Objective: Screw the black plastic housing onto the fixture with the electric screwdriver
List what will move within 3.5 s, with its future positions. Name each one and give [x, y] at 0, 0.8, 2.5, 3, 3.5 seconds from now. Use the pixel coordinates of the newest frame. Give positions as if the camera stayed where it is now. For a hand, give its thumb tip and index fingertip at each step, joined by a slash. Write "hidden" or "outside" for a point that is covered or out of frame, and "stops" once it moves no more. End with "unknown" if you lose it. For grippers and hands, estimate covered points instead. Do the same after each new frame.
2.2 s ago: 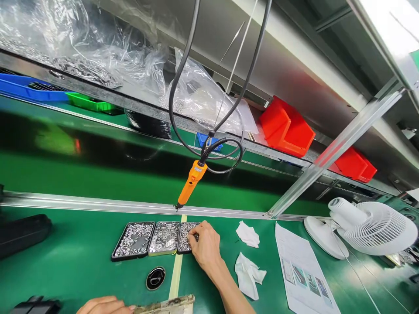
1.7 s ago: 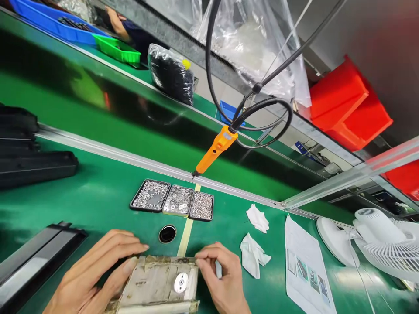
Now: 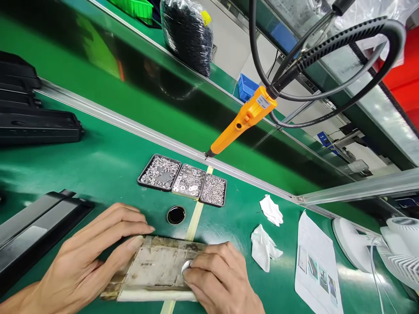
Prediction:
right hand: [190, 283]/[187, 275] [199, 273]/[192, 269] unknown

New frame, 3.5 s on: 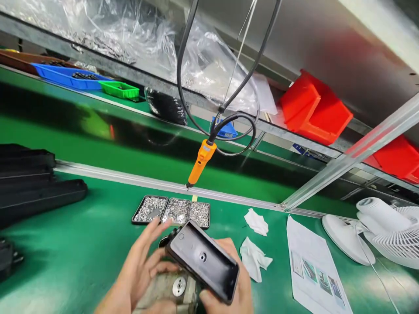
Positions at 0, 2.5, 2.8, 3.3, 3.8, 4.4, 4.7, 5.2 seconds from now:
black plastic housing: [203, 260] [181, 278] [181, 278] [181, 278] [182, 284] [182, 275] stops
flat silver washer: hidden hidden hidden [173, 221] [172, 245] [171, 284] [179, 285] [181, 285]
right hand: [202, 289]/[211, 247] [219, 263]/[210, 244] [220, 249]/[208, 243] [213, 249]/[205, 245] [212, 248]/[204, 246] [210, 249]/[202, 249] [210, 249]/[202, 249] [213, 246]/[206, 246]

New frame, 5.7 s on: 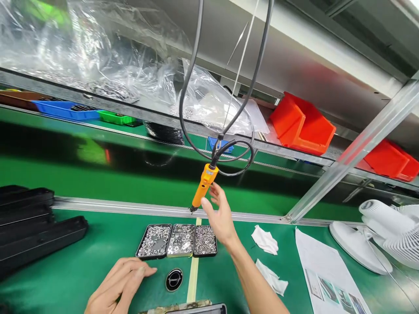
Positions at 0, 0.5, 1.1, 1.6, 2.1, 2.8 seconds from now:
orange electric screwdriver: [204, 186] [217, 199] [225, 202] [223, 209] [232, 225] [218, 233]
small silver fastener: hidden hidden hidden [169, 250] [177, 291] [180, 292]
right hand: [204, 198]/[211, 184] [212, 202]/[212, 197] [215, 202]/[216, 194] [217, 206]/[214, 200] [228, 212]/[218, 222] [206, 228]/[196, 236]

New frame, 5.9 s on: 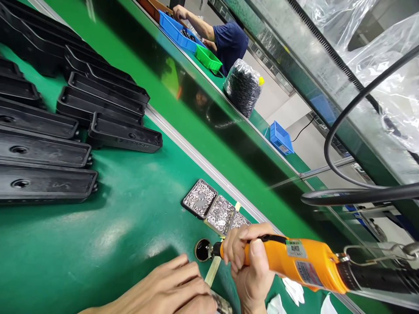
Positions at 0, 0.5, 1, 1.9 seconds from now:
orange electric screwdriver: [282, 257] [280, 255] [299, 259] outside
small silver fastener: [209, 250] [210, 251] [217, 257] outside
right hand: [256, 235]/[246, 240] [252, 234]/[244, 239] [280, 234]/[266, 241] outside

